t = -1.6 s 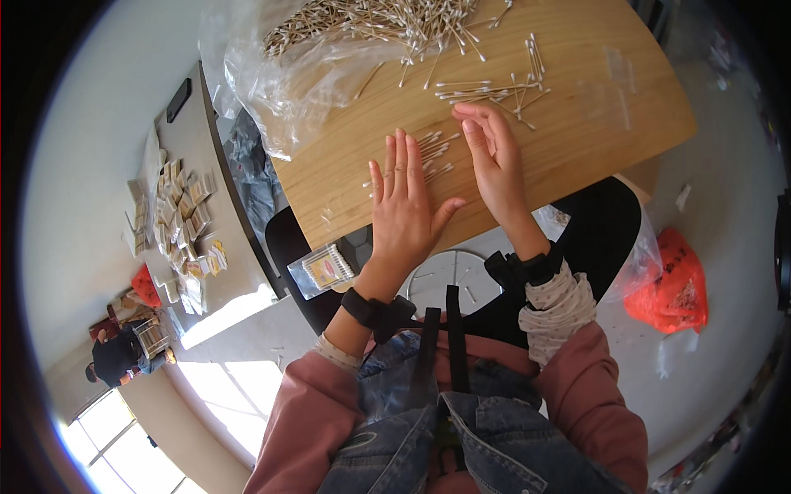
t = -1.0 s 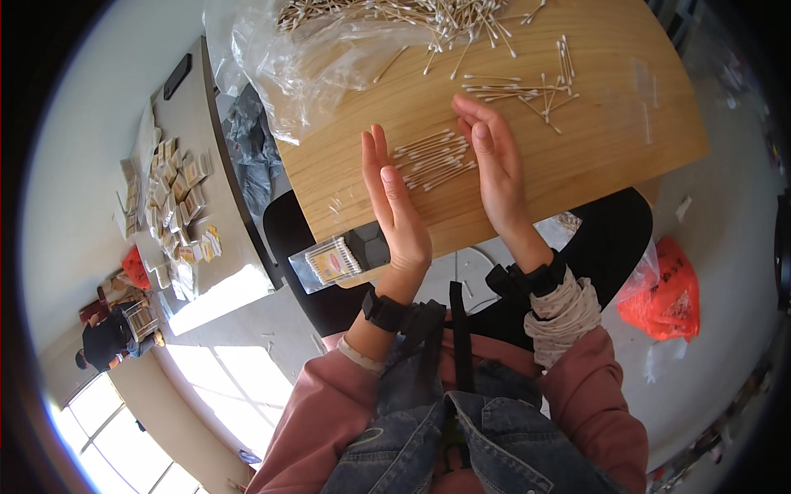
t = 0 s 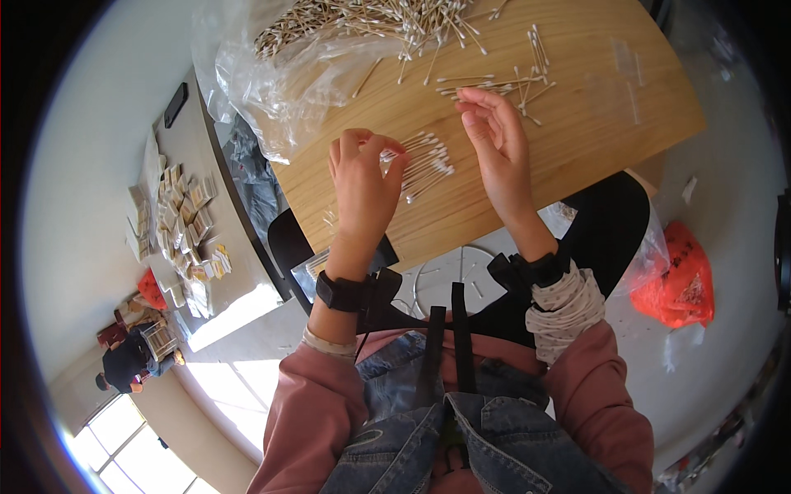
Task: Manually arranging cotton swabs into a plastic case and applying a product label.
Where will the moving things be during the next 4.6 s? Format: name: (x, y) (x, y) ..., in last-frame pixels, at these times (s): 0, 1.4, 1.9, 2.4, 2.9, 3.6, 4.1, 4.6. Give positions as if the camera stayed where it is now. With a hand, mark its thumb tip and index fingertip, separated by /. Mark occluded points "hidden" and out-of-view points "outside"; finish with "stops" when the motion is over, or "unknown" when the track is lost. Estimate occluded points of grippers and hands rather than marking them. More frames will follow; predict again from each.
bunch of wooden cotton swabs: (420, 165) (423, 154) (413, 162) (421, 159) (416, 162) (457, 164) (430, 172) (421, 170)
left hand: (403, 159)/(399, 151) (414, 172)/(408, 166) (432, 201)/(428, 196) (417, 178)/(413, 175) (390, 169)/(387, 164) (442, 119)/(447, 72) (389, 185)/(365, 146) (358, 176)/(349, 143)
right hand: (463, 115)/(464, 92) (669, 260)/(675, 252) (491, 92)/(493, 66) (472, 117)/(468, 98) (457, 116)/(458, 102) (475, 111)/(474, 104) (449, 133)/(433, 116) (449, 127)/(430, 108)

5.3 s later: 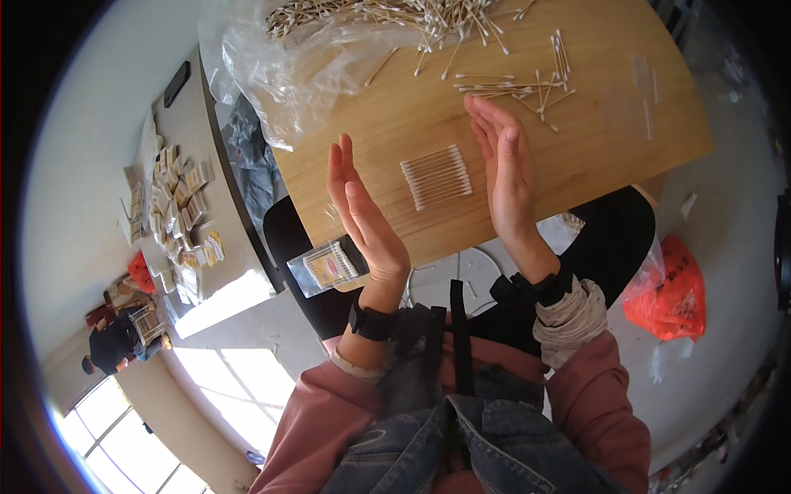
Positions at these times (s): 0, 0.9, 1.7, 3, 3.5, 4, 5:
left hand: (357, 180)/(345, 138) (479, 217)/(426, 149) unknown
right hand: (514, 126)/(476, 99) (493, 181)/(481, 187) (493, 177)/(481, 180) (494, 163)/(472, 159) (492, 160)/(469, 152) (489, 148)/(470, 139) (429, 159)/(414, 118)

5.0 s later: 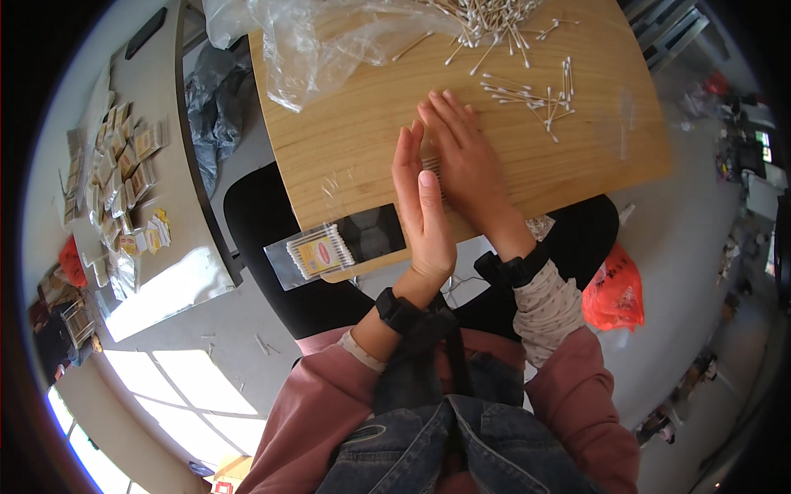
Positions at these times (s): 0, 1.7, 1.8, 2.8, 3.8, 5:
bunch of wooden cotton swabs: (431, 169) (357, 233) (356, 234) (359, 234) (352, 238) hidden
clear swab packet with yellow label: (314, 253) (334, 243) (334, 243) (338, 243) (336, 244) (327, 246)
left hand: (419, 168)/(403, 126) (305, 201)/(311, 220) (305, 201)/(311, 220) (309, 198)/(315, 218) (310, 198)/(310, 222) (282, 219)/(302, 244)
right hand: (433, 146)/(427, 103) (362, 189)/(339, 148) (361, 190)/(338, 149) (361, 191)/(336, 154) (350, 195)/(330, 156) unknown

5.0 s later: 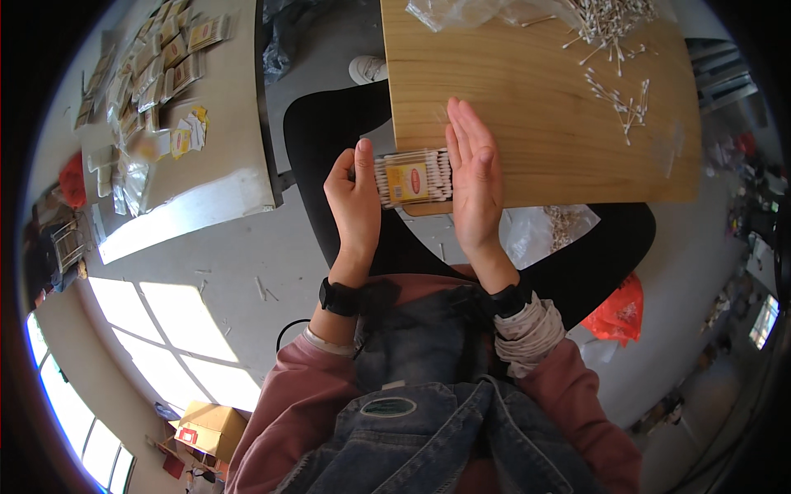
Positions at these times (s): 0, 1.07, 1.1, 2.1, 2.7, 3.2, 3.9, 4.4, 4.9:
clear swab packet with yellow label: (408, 179) (406, 179) (405, 179) (402, 179) (404, 180) (404, 180) (395, 178) (424, 174) (424, 174)
left hand: (362, 140)/(371, 173) (355, 154)/(373, 163) (354, 153)/(373, 162) (360, 154)/(371, 167) (380, 161)/(370, 160) (366, 153)/(376, 165) (335, 154)/(353, 161) (469, 147)/(466, 118) (578, 98)/(590, 80)

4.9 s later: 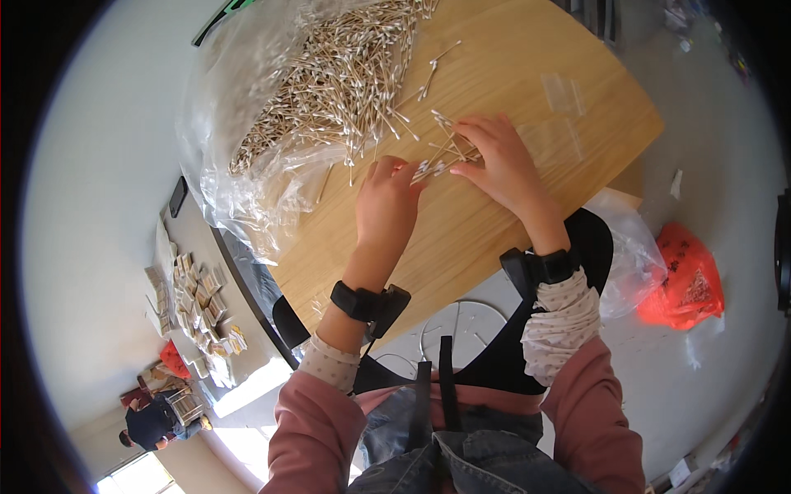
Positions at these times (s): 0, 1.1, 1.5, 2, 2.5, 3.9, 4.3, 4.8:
bunch of wooden cotton swabs: (445, 151) (385, 232) (395, 240) (407, 231) (413, 236) (406, 236) (407, 232) (401, 241)
left hand: (421, 187)/(417, 161) (389, 245)/(379, 231) (377, 263)/(378, 262) (428, 249)/(393, 206) (450, 257)/(390, 212) unknown
right hand: (456, 167)/(457, 120) (416, 214)/(402, 208) (427, 198)/(414, 193) (443, 187)/(422, 162) (443, 198)/(430, 191) (428, 215)/(420, 209) (436, 203)/(430, 199) (424, 203)/(415, 201)

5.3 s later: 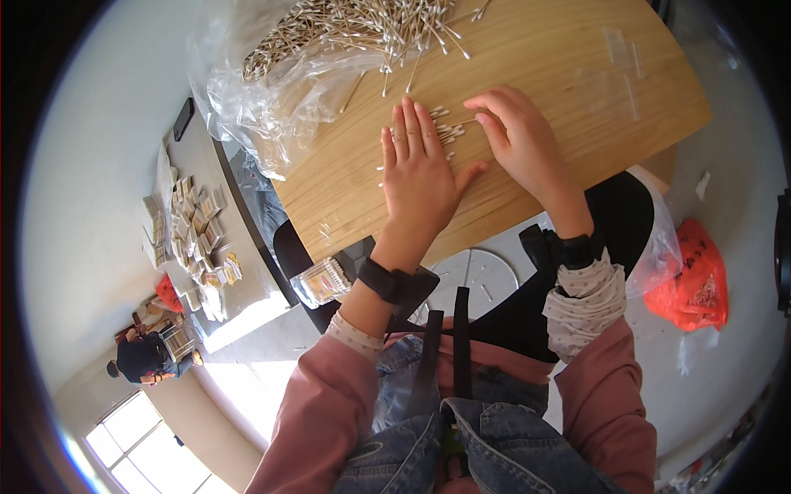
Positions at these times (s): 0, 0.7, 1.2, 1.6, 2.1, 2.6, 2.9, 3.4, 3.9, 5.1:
right hand: (483, 113)/(476, 104) (488, 133)/(485, 129) (478, 130)/(473, 120) (477, 125)/(473, 117) (478, 124)/(474, 117) (476, 124)/(472, 117) (477, 125)/(473, 119) (470, 119)/(470, 108) (462, 114)/(442, 96) (501, 92)/(469, 77)

